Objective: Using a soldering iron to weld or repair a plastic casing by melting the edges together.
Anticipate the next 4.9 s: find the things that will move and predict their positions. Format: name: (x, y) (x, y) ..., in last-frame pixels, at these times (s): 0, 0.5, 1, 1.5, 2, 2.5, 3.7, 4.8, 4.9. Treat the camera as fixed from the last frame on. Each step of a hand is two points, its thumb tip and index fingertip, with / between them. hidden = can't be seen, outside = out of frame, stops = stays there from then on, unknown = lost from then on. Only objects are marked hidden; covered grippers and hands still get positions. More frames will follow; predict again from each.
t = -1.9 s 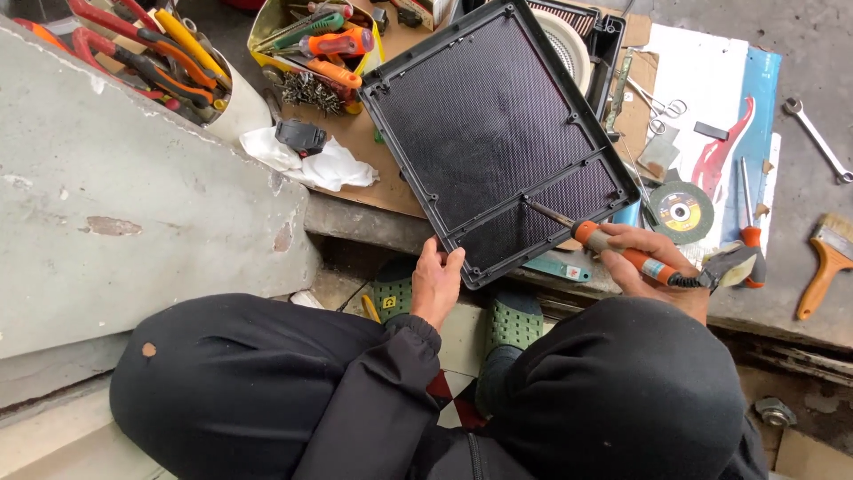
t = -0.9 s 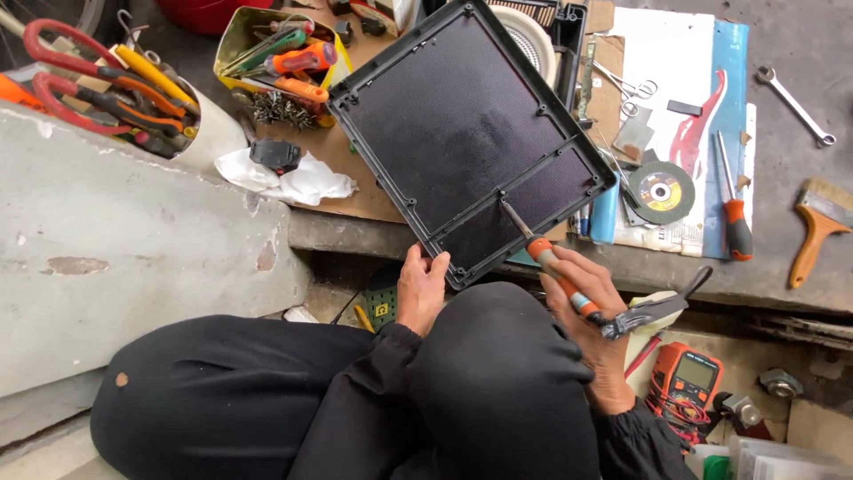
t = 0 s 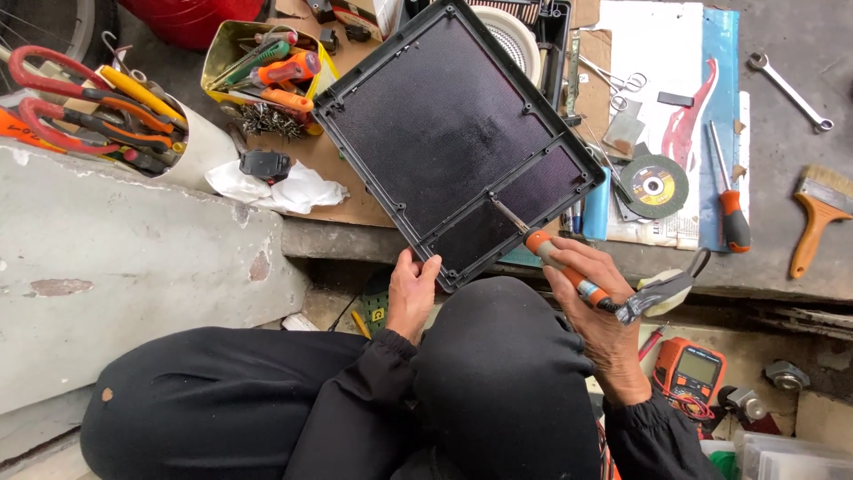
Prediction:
black plastic cooktop cover: (456, 143) (460, 145) (477, 151) (498, 133) (492, 130) (490, 129) (490, 133) (481, 136) (481, 136)
orange and grey soldering iron: (557, 259) (582, 226) (669, 236) (645, 224) (640, 204) (642, 200) (585, 197) (589, 180) (588, 179)
left hand: (437, 261)/(418, 250) (437, 258)/(436, 258) (484, 258)/(488, 257) (568, 235)/(561, 243) (491, 179)/(455, 133) (500, 197)/(459, 127) (499, 201)/(458, 131) stops
right hand: (547, 266)/(553, 246) (572, 241)/(570, 221) (669, 241)/(673, 225) (644, 239)/(654, 221) (645, 214)/(644, 198) (652, 212)/(647, 196) (560, 218)/(586, 183) (572, 182)/(595, 162) (574, 181)/(597, 163)

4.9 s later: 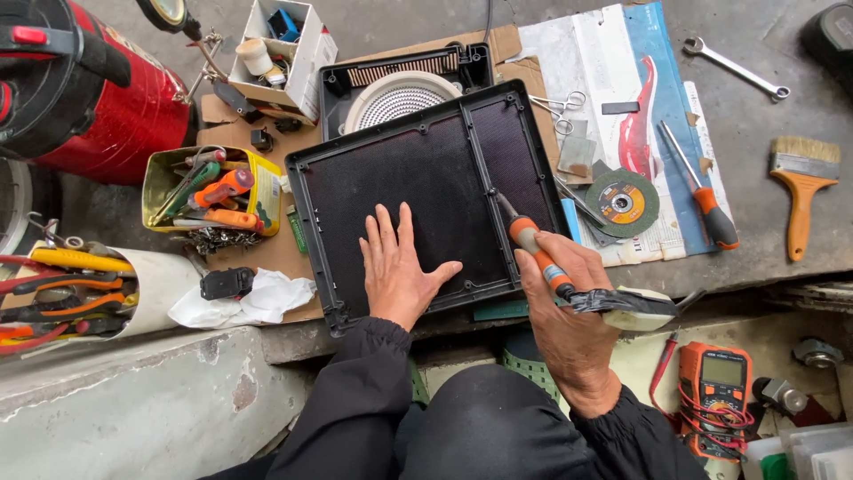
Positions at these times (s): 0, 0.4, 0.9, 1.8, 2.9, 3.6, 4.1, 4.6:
black plastic cooktop cover: (426, 204) (426, 205) (437, 206) (439, 204) (434, 194) (431, 187) stops
orange and grey soldering iron: (534, 249) (525, 255) (662, 246) (604, 276) (583, 275) (582, 260) (575, 269) (556, 298)
left hand: (460, 270)/(403, 207) (458, 261)/(401, 205) (512, 252)/(489, 217) (442, 284)/(458, 247) (416, 287)/(442, 249) (407, 282)/(433, 246) (408, 281)/(433, 245) (415, 280)/(433, 245)
right hand: (521, 254)/(539, 232) (513, 271)/(523, 243) (673, 259)/(680, 237) (612, 292)/(607, 271) (597, 293)/(589, 269) (598, 280)/(587, 255) (587, 287)/(583, 265) (564, 325)/(563, 301)

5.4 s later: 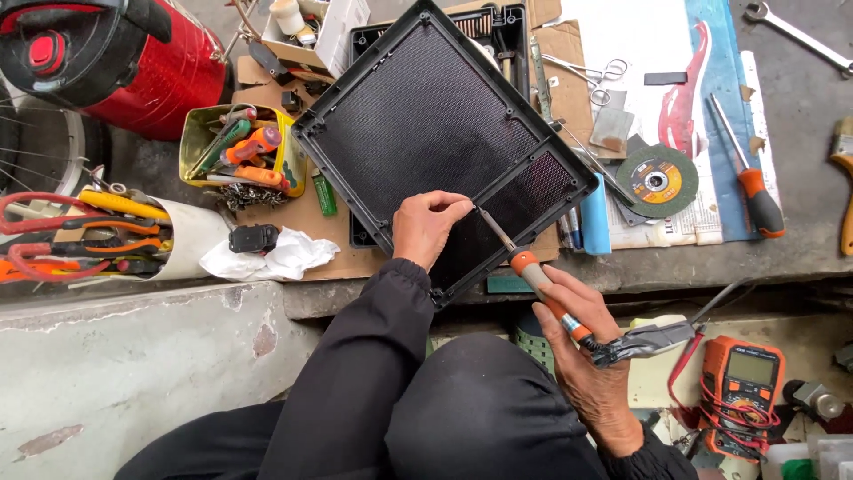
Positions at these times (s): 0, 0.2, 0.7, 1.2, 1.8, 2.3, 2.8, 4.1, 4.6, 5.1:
orange and grey soldering iron: (540, 283) (537, 283) (524, 291) (540, 291) (543, 284) (569, 262) (576, 232) (574, 215) (576, 215) (578, 232)
left hand: (467, 205)/(470, 205) (468, 206)/(469, 205) (468, 205)/(468, 207) (439, 236)/(436, 235) (434, 233)/(437, 237) (438, 235)/(435, 234) (433, 232)/(434, 236) (432, 231)/(436, 233) stops
right hand: (538, 314)/(539, 285) (536, 317)/(539, 285) (518, 322)/(520, 289) (533, 317)/(538, 286) (538, 310)/(538, 281) (571, 280)/(568, 254) (589, 252)/(572, 232) (590, 227)/(567, 214) (592, 231)/(569, 214) (586, 244)/(573, 229)

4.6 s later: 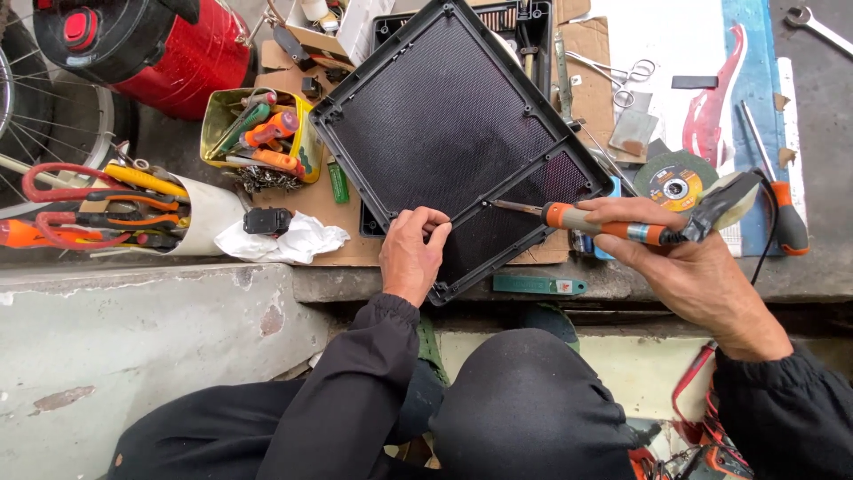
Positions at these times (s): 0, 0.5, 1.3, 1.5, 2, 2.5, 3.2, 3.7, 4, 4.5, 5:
black plastic cooktop cover: (458, 147) (459, 150) (462, 175) (462, 178) (466, 173) (464, 178) (468, 173) (474, 173) (472, 175) (461, 174) (461, 179)
orange and grey soldering iron: (588, 221) (589, 238) (608, 263) (605, 260) (590, 255) (579, 257) (555, 257) (561, 253) (641, 230) (661, 242) (651, 240)
left hand: (444, 227)/(446, 230) (449, 230)/(453, 229) (494, 232)/(492, 223) (510, 225)/(505, 216) (525, 216)/(517, 209) (401, 227)/(399, 208) (363, 248)/(343, 235) (370, 253)/(350, 243) (373, 259)/(349, 246) (387, 278)/(362, 275) (459, 280)/(451, 260)
right hand: (603, 238)/(581, 220) (596, 252)/(585, 236) (610, 276)/(621, 254) (605, 273)/(619, 250) (581, 266)/(597, 244) (570, 278)/(579, 248) (544, 279)/(552, 248) (548, 262)/(559, 240) (647, 232)/(654, 221) (676, 245)/(687, 237) (667, 253)/(670, 248)

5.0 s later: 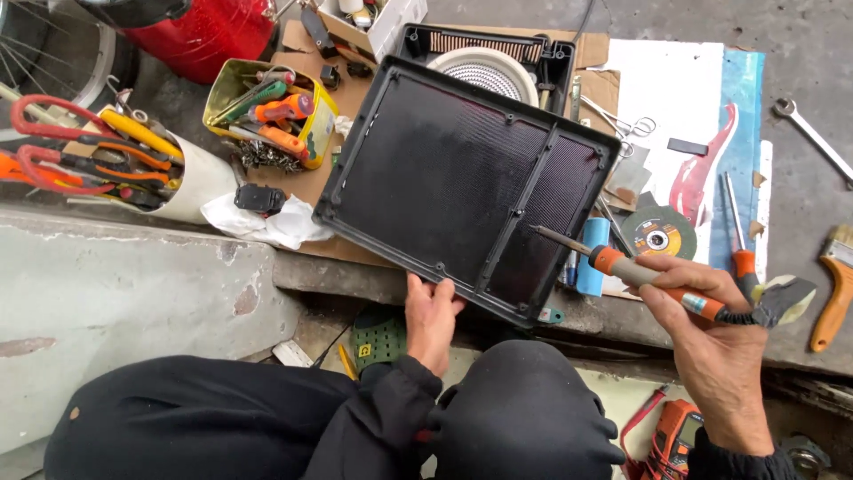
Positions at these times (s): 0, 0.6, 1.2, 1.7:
black plastic cooktop cover: (465, 189) (454, 177) stops
orange and grey soldering iron: (637, 275) (583, 281) (570, 282) (552, 301)
left hand: (447, 285)/(441, 265) (417, 276)/(381, 254) stops
right hand: (650, 289)/(654, 285) (591, 289)/(590, 289) (579, 295)/(579, 289) (549, 319)/(562, 299)

